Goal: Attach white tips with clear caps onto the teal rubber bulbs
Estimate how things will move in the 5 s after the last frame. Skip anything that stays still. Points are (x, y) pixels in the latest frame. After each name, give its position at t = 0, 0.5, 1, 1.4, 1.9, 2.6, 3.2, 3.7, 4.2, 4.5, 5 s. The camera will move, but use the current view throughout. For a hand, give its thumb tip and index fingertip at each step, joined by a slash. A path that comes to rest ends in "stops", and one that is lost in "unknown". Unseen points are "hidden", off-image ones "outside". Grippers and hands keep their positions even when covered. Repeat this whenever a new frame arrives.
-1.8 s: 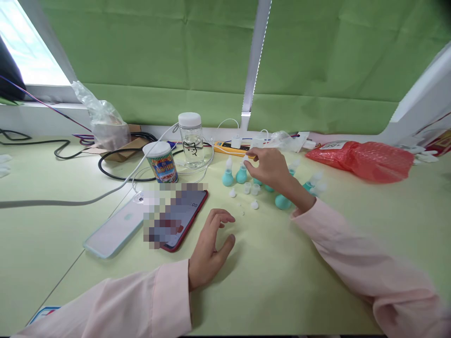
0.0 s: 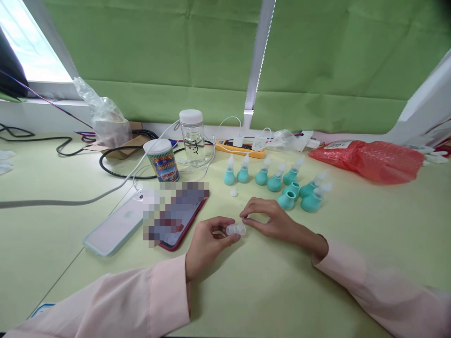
teal rubber bulb: (286, 201) (286, 201) (286, 201) (286, 201) (286, 201) (286, 201) (286, 201) (286, 201) (278, 201) (257, 222) (253, 226)
clear plastic cap tube: (235, 229) (235, 231) (235, 230) (237, 230) (238, 233) (231, 225) (231, 221) (231, 225) (230, 219) (228, 217) (231, 220)
clear plastic cap tube: (257, 189) (257, 189) (257, 189) (257, 189) (257, 189) (263, 201) (268, 213) (251, 216) stops
left hand: (242, 236)/(238, 226) (243, 236)/(239, 228) (241, 236)/(240, 226) (242, 238)/(242, 228) (244, 240)/(244, 230) (239, 232)/(235, 224) (236, 226)/(238, 215) (237, 230)/(235, 217) (233, 223)/(233, 207) (230, 217)/(228, 220) (234, 219)/(239, 231)
right hand: (244, 220)/(240, 221) (246, 233)/(240, 230) (246, 232)/(244, 230) (242, 232)/(235, 228) (243, 229)/(240, 234) (249, 211)/(242, 209) (272, 211)/(269, 217) (270, 206)/(267, 198) (282, 211)/(279, 203) (259, 235)/(250, 223) (247, 227)/(244, 223)

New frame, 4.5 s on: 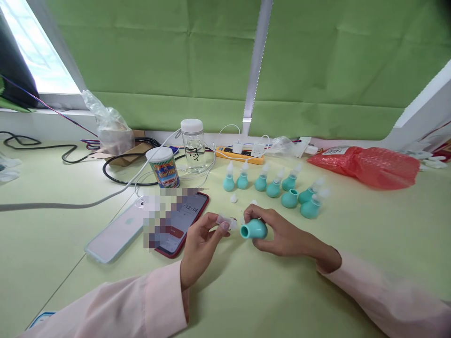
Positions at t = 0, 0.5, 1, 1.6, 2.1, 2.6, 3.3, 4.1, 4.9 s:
teal rubber bulb: (254, 229) (251, 233) (249, 235) (251, 238) (251, 240) (227, 234) (221, 242) (220, 245) (218, 246)
clear plastic cap tube: (227, 223) (230, 226) (230, 229) (233, 233) (234, 233) (219, 219) (234, 234) (237, 238) (234, 239)
white nozzle tip: (254, 202) (254, 202) (254, 202) (254, 202) (254, 202) (254, 209) (254, 217) (247, 233) (244, 234)
left hand: (229, 224)/(228, 226) (233, 226)/(238, 238) (233, 228)/(238, 239) (238, 236)/(243, 248) (238, 239)/(241, 245) (226, 227)/(232, 223) (238, 242)/(235, 231) (240, 247)/(235, 243) (239, 247)/(236, 238)
right hand: (258, 242)/(249, 230) (247, 233)/(244, 229) (250, 234)/(243, 229) (243, 258)/(244, 246) (245, 265)/(245, 251) (246, 229)/(243, 209) (253, 212)/(250, 213) (256, 242)/(252, 233) (250, 241)/(245, 228)

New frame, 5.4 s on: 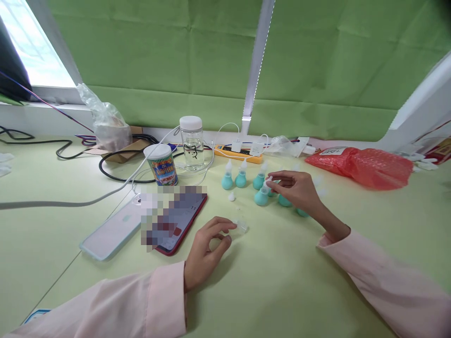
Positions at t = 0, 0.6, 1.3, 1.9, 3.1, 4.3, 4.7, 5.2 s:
clear plastic cap tube: (241, 226) (242, 224) (237, 227) (229, 233) (230, 235) (236, 238) stops
left hand: (231, 236)/(242, 230) (224, 236)/(239, 231) (234, 245)/(243, 238) (234, 237)/(235, 230) (235, 237)/(239, 234) (241, 243)/(236, 236) stops
right hand: (269, 183)/(268, 176) (243, 212)/(232, 209) (241, 230)/(238, 232) (239, 237)/(237, 239) (239, 239)/(234, 236) (235, 239)/(239, 242) (237, 226)/(237, 243) (235, 234)/(237, 246)

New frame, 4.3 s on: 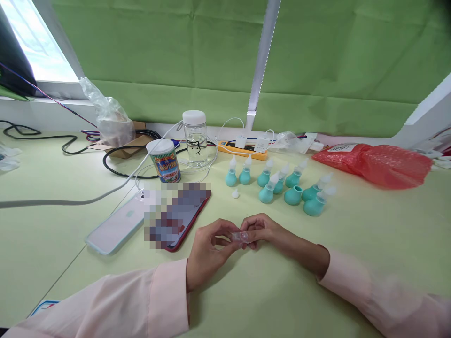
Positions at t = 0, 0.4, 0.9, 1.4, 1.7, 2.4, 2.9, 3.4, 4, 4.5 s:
teal rubber bulb: (293, 195) (293, 195) (293, 195) (293, 195) (293, 195) (293, 195) (292, 196) (279, 222) (246, 219) (256, 226)
clear plastic cap tube: (240, 237) (242, 236) (241, 237) (233, 223) (231, 226) (232, 229) (231, 228) (232, 226) (227, 215) (237, 225)
left hand: (245, 242)/(240, 234) (245, 241)/(239, 233) (246, 243)/(239, 236) (234, 225)/(235, 214) (236, 230)/(237, 224) (238, 231)/(237, 226) (238, 229)/(235, 227) (238, 228)/(235, 224) (232, 219)/(228, 213) (242, 229)/(240, 226)
right hand: (240, 237)/(243, 241) (242, 224)/(241, 241) (240, 232)/(241, 245) (240, 212)/(238, 204) (240, 203)/(235, 193) (285, 185)/(288, 174) (300, 191)/(297, 188) (289, 216)/(290, 215) (246, 224)/(242, 213) (249, 226)/(249, 225)

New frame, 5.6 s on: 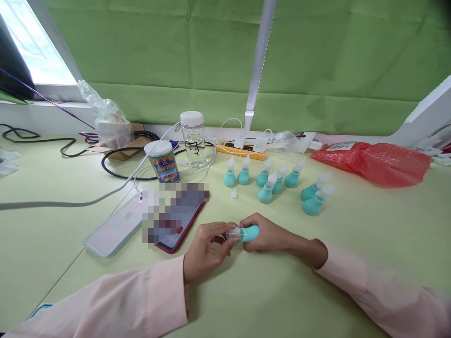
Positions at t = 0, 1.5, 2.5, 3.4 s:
teal rubber bulb: (250, 233) (218, 251) (219, 238) (235, 187)
clear plastic cap tube: (235, 234) (227, 230) (227, 231) (241, 179)
white nozzle tip: (234, 194) (232, 220) (230, 224) (246, 171)
left hand: (242, 239)/(246, 238) (229, 228)/(232, 241) (232, 230)/(234, 240) (218, 218)/(220, 205)
right hand: (248, 247)/(244, 241) (232, 226)/(232, 215) (228, 229)/(240, 220) (239, 175)/(242, 179)

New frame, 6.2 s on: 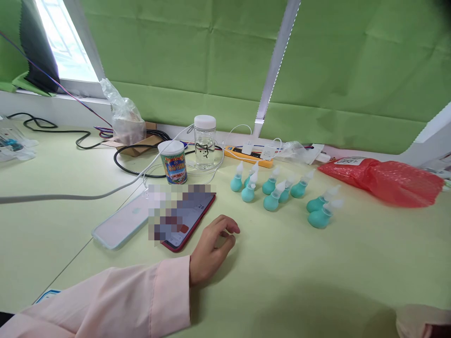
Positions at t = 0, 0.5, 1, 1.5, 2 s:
teal bulb with white tip: (316, 204) (316, 204) (316, 204) (313, 205) (297, 202)
teal bulb with white tip: (319, 217) (319, 217) (319, 217) (325, 218) (328, 218)

